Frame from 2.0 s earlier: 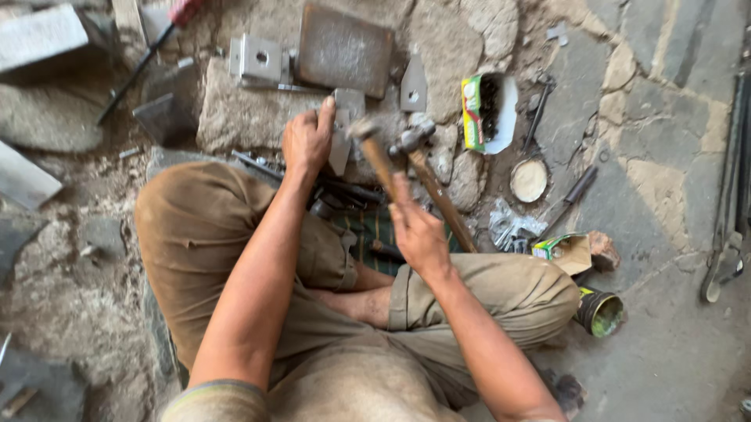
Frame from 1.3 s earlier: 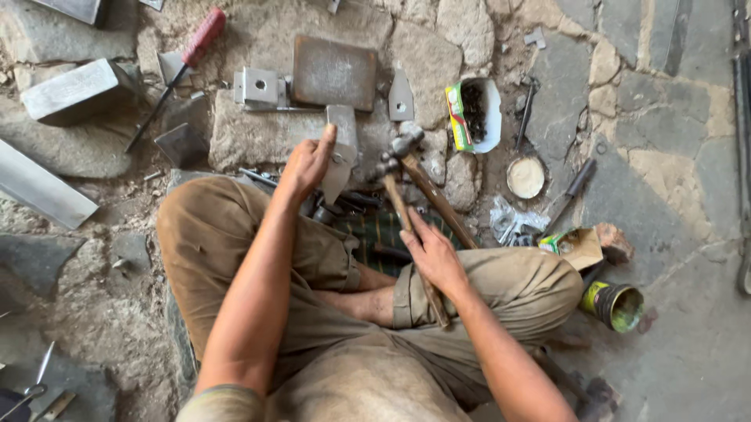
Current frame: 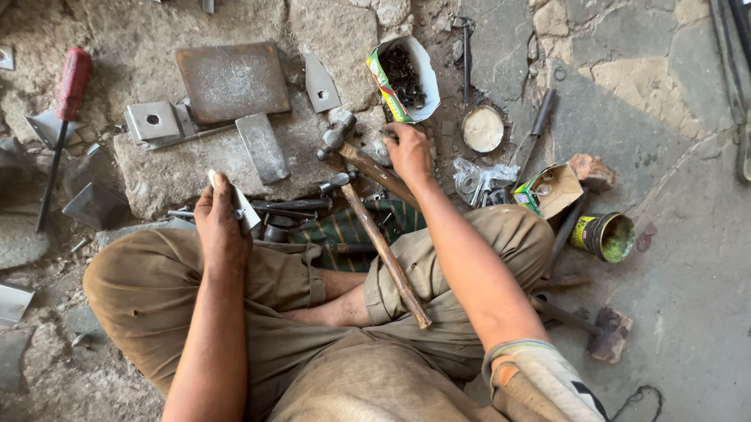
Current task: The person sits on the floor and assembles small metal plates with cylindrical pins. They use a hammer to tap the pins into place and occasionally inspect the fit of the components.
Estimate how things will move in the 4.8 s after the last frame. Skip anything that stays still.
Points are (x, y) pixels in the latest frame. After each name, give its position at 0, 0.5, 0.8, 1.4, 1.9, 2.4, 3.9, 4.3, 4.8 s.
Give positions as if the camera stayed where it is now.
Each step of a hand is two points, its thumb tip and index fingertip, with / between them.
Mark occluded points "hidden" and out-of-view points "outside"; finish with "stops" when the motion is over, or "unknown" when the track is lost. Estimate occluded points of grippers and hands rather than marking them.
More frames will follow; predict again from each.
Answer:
small ball-peen hammer with wooden handle: (375, 240) (375, 240) (375, 240) (375, 240) (375, 240) (375, 240) (355, 229) (263, 180) (232, 175)
tapered metal plate with hole: (237, 202) (241, 207) (236, 209) (285, 234) (287, 232) (294, 231) (255, 143) (255, 138) (261, 141)
left hand: (217, 177)/(229, 187) (218, 176)/(236, 195) (212, 179)/(237, 198) (274, 195)/(295, 223) (269, 206)/(276, 227) (286, 209)/(290, 221) (248, 116)/(252, 122) (251, 114)/(257, 120) (255, 113)/(259, 118)
right hand: (385, 140)/(387, 130) (369, 150)/(373, 142) (370, 140)/(372, 134) (284, 252)/(279, 242) (321, 245)/(307, 237) (317, 244)/(306, 240) (375, 235)/(383, 205) (349, 200)/(341, 166) (334, 193)/(316, 160)

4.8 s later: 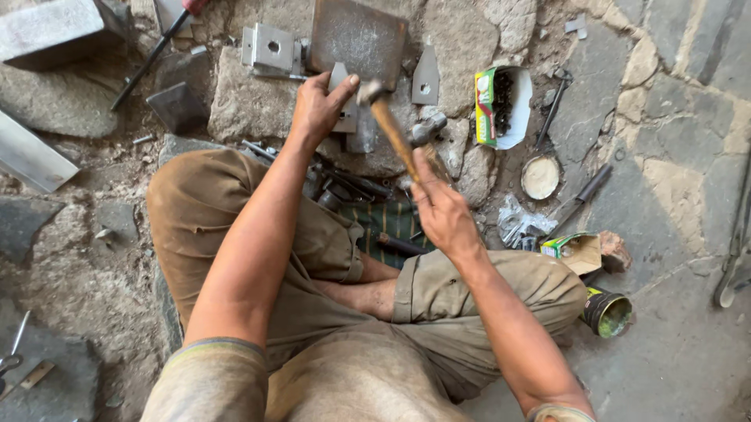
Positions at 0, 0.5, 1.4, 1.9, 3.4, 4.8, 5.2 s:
small ball-peen hammer with wooden handle: (400, 145) (383, 149) (388, 152) (438, 146) (447, 128) (402, 131) (412, 136)
right hand: (411, 186)/(419, 151) (415, 198)/(420, 161) (429, 198)/(438, 157) (439, 208)/(464, 175) (431, 196)/(457, 164) (419, 195)/(428, 159) (416, 197)/(430, 157)

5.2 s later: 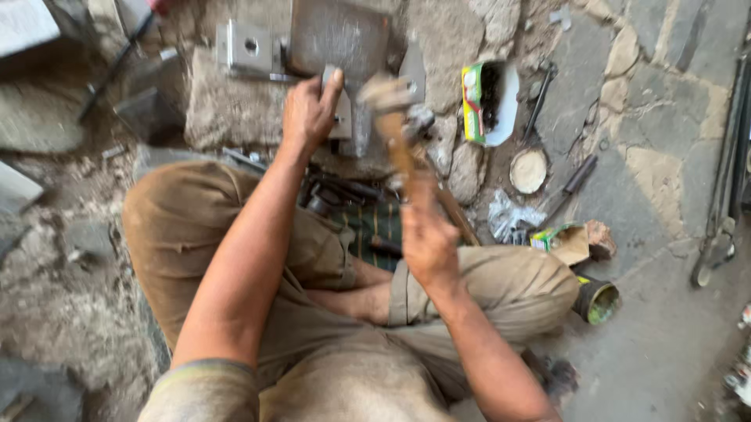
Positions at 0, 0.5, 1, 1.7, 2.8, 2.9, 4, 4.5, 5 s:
small ball-peen hammer with wooden handle: (399, 152) (401, 150) (399, 160) (415, 213) (429, 254) stops
tapered metal plate with hole: (338, 110) (342, 110) (346, 112) (383, 155) (420, 239) (450, 235) (354, 176) (313, 149) (314, 150)
thin steel punch: hidden hidden hidden hidden (318, 94) (311, 93) (240, 81) (260, 91) (280, 95)
left hand: (340, 79)/(332, 99) (340, 78)/(333, 99) (339, 76)/(333, 104) (366, 135)/(366, 130) (305, 123)/(299, 108) (309, 177)/(298, 159) (247, 92)/(254, 79) (276, 95)/(254, 81) (299, 109)/(281, 100)
right hand: (404, 205)/(416, 165) (405, 204)/(421, 168) (403, 206)/(419, 168) (432, 227)/(444, 197) (404, 234)/(402, 223) (421, 228)/(422, 219) (356, 178)/(354, 167) (322, 153)/(320, 148) (328, 161)/(330, 149)

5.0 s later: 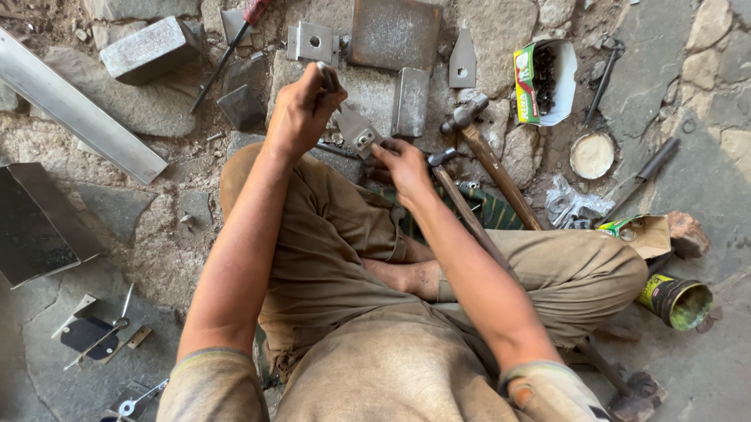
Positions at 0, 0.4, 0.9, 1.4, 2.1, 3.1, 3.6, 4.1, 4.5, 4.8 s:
small ball-peen hammer with wooden handle: (461, 209) (459, 227) (464, 174) (531, 131) (437, 160) (493, 159) (481, 189) (507, 183) stops
tapered metal plate with hole: (357, 131) (351, 140) (351, 140) (351, 140) (351, 140) (351, 140) (377, 126) (227, 97) (222, 133) (222, 133)
tapered metal plate with hole: (462, 60) (462, 60) (462, 60) (462, 60) (462, 60) (462, 60) (462, 60) (462, 60) (449, 52) (443, 157)
thin steel punch: (327, 84) (341, 94) (336, 94) (339, 93) (338, 94) (394, 77) hidden hidden hidden hidden
left hand: (342, 95)/(328, 88) (352, 103)/(334, 96) (350, 107)/(334, 100) (349, 107)/(334, 99) (347, 107)/(335, 97) (420, 107)/(415, 95) (370, 105)/(367, 103) (232, 102)/(223, 75) (312, 136)/(301, 114) (401, 187)/(401, 167)
right hand: (375, 150)/(379, 142) (452, 238)/(464, 213) (491, 241)/(508, 198) (456, 201)/(457, 169) (439, 204)/(451, 177) (498, 208)/(510, 178) (502, 223)/(505, 195) (485, 145)/(498, 130) (449, 64)/(470, 58) (457, 169)/(462, 153)

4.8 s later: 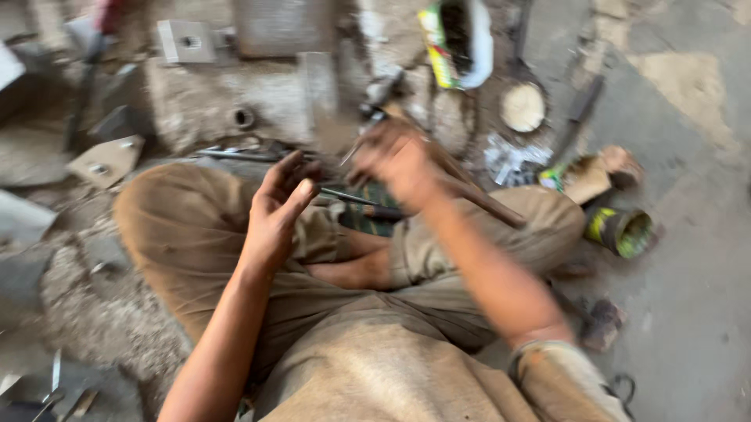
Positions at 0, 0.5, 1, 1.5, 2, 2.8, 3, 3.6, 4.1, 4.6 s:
tapered metal plate with hole: (340, 143) (286, 210) (293, 202) (291, 202) (293, 206) (332, 231) (332, 239) (325, 215) (308, 209) (244, 196)
small metal bracket with bushing: hidden hidden (394, 155) (290, 224) (301, 225) (325, 239) (334, 233) (324, 212) (321, 200) (321, 200)
left hand: (304, 186)/(301, 163) (286, 223)/(273, 206) (282, 216)/(284, 197) (276, 218)/(286, 201) (293, 224)/(293, 202) (311, 230)/(326, 227) (320, 233)/(312, 234) (306, 210)/(307, 199) (298, 216)/(296, 204) (238, 200)/(238, 191)
right hand: (357, 153)/(361, 133) (402, 159)/(401, 159) (398, 158)/(399, 148) (307, 234)/(297, 221) (308, 231)/(299, 214) (349, 246)/(332, 232) (348, 238)/(337, 223) (337, 214)/(332, 201) (287, 118)/(333, 69) (291, 118)/(319, 76)

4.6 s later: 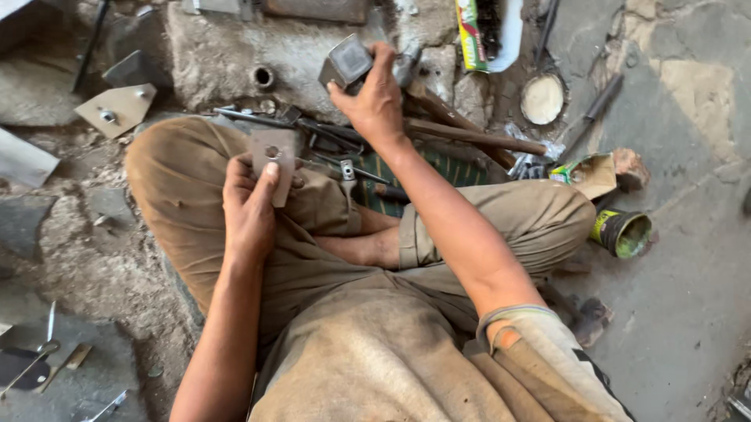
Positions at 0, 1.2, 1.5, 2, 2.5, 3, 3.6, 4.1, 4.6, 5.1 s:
tapered metal plate with hole: (273, 162) (363, 123) (360, 103) (359, 103) (359, 103) (359, 103) (361, 57) (353, 101) (344, 146) (334, 193)
small rectangular steel block: (346, 64) (347, 89) stops
round file with wooden handle: (381, 188) (531, 67) (386, 29) (347, 2) (336, 29) outside outside outside (369, 19) (397, 177)
left hand: (271, 166)/(270, 155) (360, 128)/(366, 133) (369, 122)/(367, 132) (373, 128)/(363, 116) (368, 143)/(357, 120) (366, 114)/(367, 120) (374, 89)/(370, 101) (375, 98)/(371, 110) (366, 95)/(364, 99) (307, 203)/(314, 176)
right hand: (329, 86)/(368, 47) (544, 49)/(545, 61) (418, 29)/(419, 54) (384, 42)/(389, 60) (372, 24)/(377, 38) (368, 1)/outside (357, 9)/(365, 14) (339, 0)/(353, 15) outside/(387, 10) (394, 184)/(405, 164)

